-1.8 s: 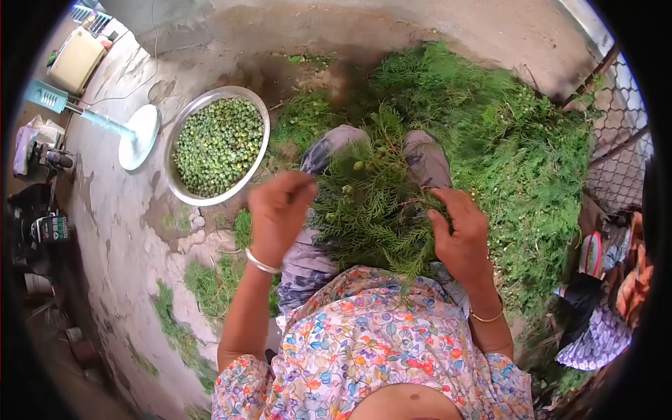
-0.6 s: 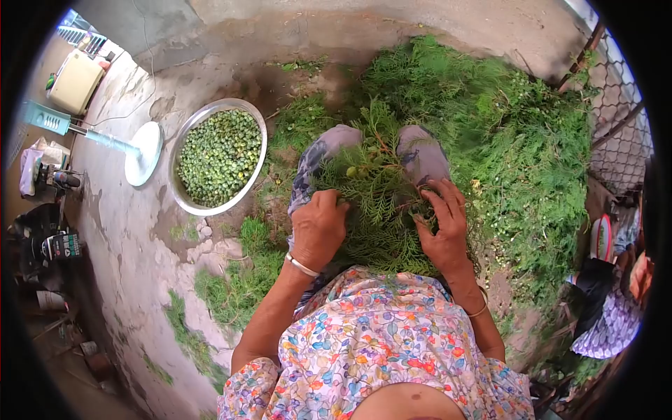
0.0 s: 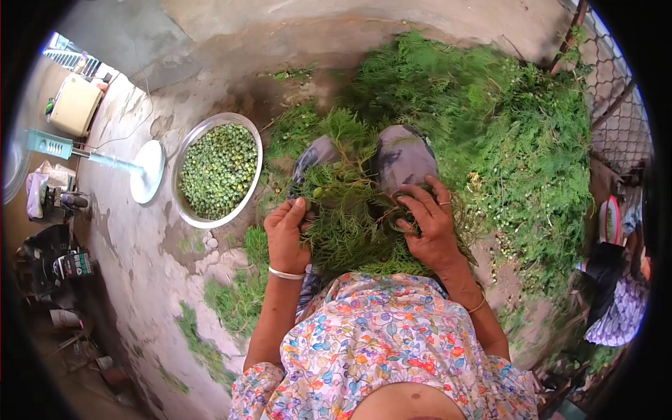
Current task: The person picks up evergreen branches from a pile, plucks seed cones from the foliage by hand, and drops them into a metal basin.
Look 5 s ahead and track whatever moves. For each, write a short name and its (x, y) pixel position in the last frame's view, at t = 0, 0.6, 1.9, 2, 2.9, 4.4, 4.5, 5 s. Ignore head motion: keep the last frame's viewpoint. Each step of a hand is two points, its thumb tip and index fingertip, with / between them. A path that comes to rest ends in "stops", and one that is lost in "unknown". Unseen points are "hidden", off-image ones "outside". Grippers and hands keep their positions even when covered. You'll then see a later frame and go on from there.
large evergreen branch: (359, 205) (357, 201) (352, 214) (350, 217) (351, 203) (341, 208) (346, 207) (357, 202)
few green seed cones: hidden (243, 212) hidden hidden (330, 229) (332, 198) (324, 196) hidden
small evergreen foliage tuft: hidden hidden hidden hidden hidden (352, 207) (366, 173) (391, 162)
left hand: (301, 199)/(307, 203) (230, 210)/(241, 208) (319, 240)/(311, 248) (307, 247)/(301, 252) (327, 238)/(328, 196) (327, 201)/(335, 199) (321, 199)/(330, 195) (366, 189)/(359, 179)
right hand: (405, 222)/(405, 199) (411, 217)/(413, 197) (407, 222)/(403, 208) (407, 222)/(403, 209) (379, 243)/(384, 193) (353, 179)/(352, 189) (366, 154)/(358, 161) (390, 139)/(385, 138)

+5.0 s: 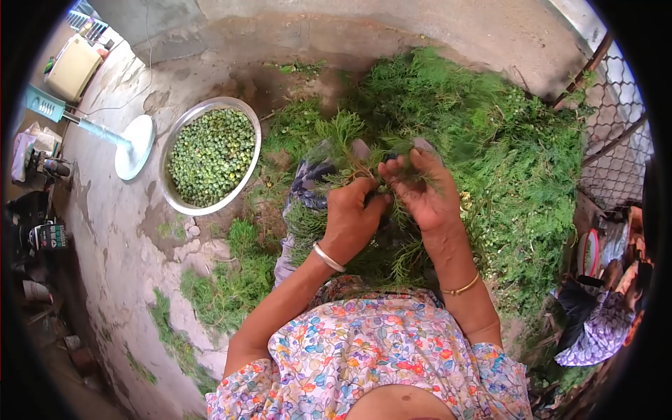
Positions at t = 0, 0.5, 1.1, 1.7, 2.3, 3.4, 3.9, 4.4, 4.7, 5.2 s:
large evergreen branch: (373, 210) (371, 219) (360, 214) (355, 203) (377, 203) (385, 224) (375, 231) (371, 224) (377, 215) (382, 221)
handful of green seed cones: hidden hidden hidden hidden hidden (362, 247) (349, 263) (314, 278) (327, 273) (345, 266)
left hand: (384, 198)/(377, 187) (363, 195)/(359, 199) (215, 153)/(208, 146) (278, 174)/(278, 167) (379, 206)/(358, 176) (366, 233)/(375, 238) (357, 241)/(365, 247) (304, 244)/(329, 266) (362, 246)/(363, 237) (378, 232)/(376, 223)
right hand: (415, 152)/(411, 151) (385, 200)/(373, 183) (396, 166)/(389, 166) (373, 179)/(375, 178) (390, 180)/(386, 177) (382, 207)/(377, 207) (376, 222)/(376, 216) (392, 189)/(394, 191) (397, 187)/(398, 192) (388, 202)/(387, 201)

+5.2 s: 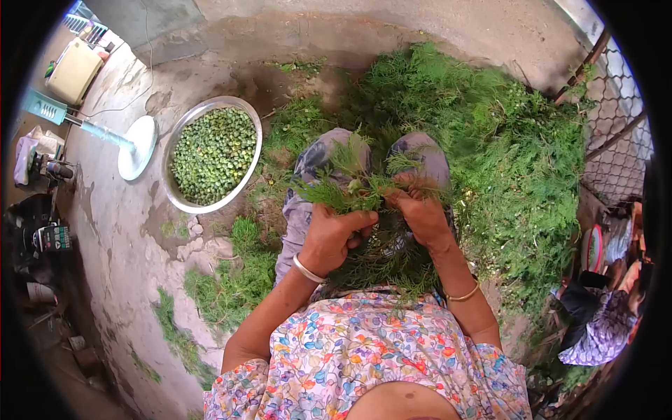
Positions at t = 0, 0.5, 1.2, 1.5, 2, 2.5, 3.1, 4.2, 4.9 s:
large evergreen branch: (380, 215) (378, 218) (366, 222) (364, 225) (364, 220) (350, 218) stops
handful of green seed cones: (343, 260) (357, 254) (276, 218) (320, 201) (328, 230) (335, 235) (312, 254) (320, 247) (330, 253)
left hand: (376, 225)/(374, 217) (369, 230)/(369, 232) (277, 193)/(284, 198) (349, 206)/(344, 200) (338, 240)/(343, 238) (354, 240)/(352, 229) (316, 255)/(330, 244) (281, 205)/(336, 212) (325, 224)/(341, 230)
right hand: (386, 196)/(385, 195) (383, 199)/(377, 196) (388, 198)/(392, 193) (385, 202)/(378, 198) (382, 200)/(377, 189) (355, 232)/(352, 203) (374, 196)/(364, 165) (330, 231)/(321, 215) (344, 203)/(340, 206)

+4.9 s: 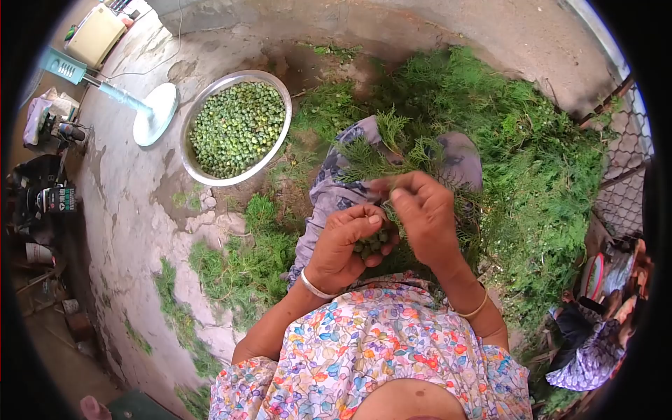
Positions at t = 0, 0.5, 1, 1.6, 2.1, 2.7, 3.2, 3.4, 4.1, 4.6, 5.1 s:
large evergreen branch: (399, 173) (399, 173) (399, 173) (455, 201) (570, 131) (549, 217) hidden hidden hidden hidden hidden
small evergreen sprig: hidden hidden hidden hidden hidden hidden hidden hidden (492, 100) (493, 110) (533, 52)
handful of green seed cones: (371, 241) (212, 124) hidden hidden hidden hidden hidden hidden hidden hidden hidden
left hand: (370, 211)/(384, 219) (207, 105)/(205, 106) (206, 147)/(207, 145) (273, 189)/(279, 190) (310, 169)/(312, 169) (384, 171)/(385, 171) (409, 140)/(409, 142) (432, 98)/(432, 101) (448, 177)/(444, 166) (428, 167)/(417, 152) (446, 125)/(439, 105)
right hand: (395, 192)/(389, 194) (432, 224)/(428, 219) (520, 233)/(521, 210) (496, 246)/(496, 240) (531, 210)/(528, 224) (516, 295)/(513, 295) (478, 363)/(476, 367) (531, 274)/(526, 273) (513, 96)/(507, 97) (514, 99)/(509, 102) (475, 108)/(472, 103)

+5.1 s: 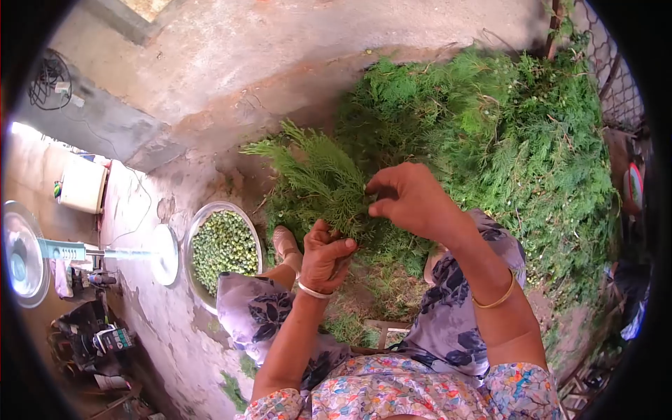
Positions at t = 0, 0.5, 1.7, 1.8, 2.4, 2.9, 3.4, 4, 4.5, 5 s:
small evergreen sprig: (320, 176) (293, 155) (269, 137) (269, 137) (280, 142) (294, 144) (261, 143) (270, 155) (255, 154) (281, 146)
left hand: (354, 242)/(343, 212) (345, 211)/(345, 195) (327, 203)/(323, 182) (328, 204)/(325, 184) (337, 205)/(337, 190) (335, 203)/(334, 180) (325, 213)/(322, 188) (335, 200)/(326, 178) (330, 201)/(329, 186) (354, 217)/(351, 215)
right hand: (376, 205)/(376, 192) (361, 192)/(362, 181) (387, 126)/(383, 133) (367, 149)/(365, 145) (350, 186)/(348, 171) (353, 155)/(356, 158) (361, 149)/(364, 151) (358, 150)/(360, 160) (351, 162)/(355, 163) (339, 177)/(344, 170)

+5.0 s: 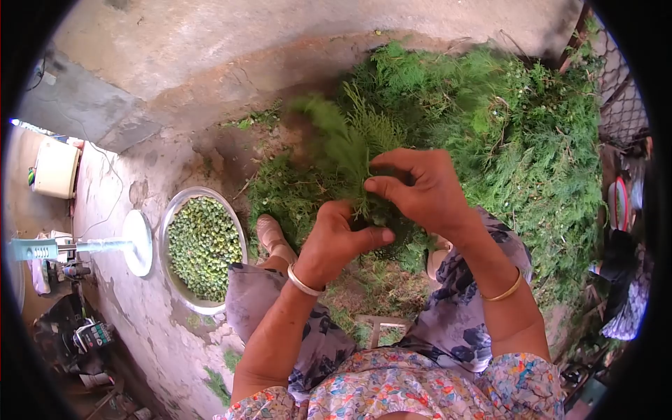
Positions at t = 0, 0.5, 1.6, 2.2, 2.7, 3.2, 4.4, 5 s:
small evergreen sprig: (355, 149) (339, 148) (336, 157) (340, 156) (344, 152) (328, 162) (337, 156) (330, 156)
left hand: (387, 228)/(381, 224) (342, 185)/(353, 196) (348, 205)/(338, 229) (349, 209)/(343, 222) (353, 209)/(347, 220) (344, 206)/(353, 212) (336, 199)/(346, 201) (341, 196)/(353, 201)
right hand: (374, 180)/(377, 171) (390, 161)/(390, 157) (412, 147)/(410, 156) (374, 203)/(378, 190) (372, 188)/(375, 176) (375, 204)/(377, 193) (375, 192)/(374, 188) (369, 198)/(368, 177)

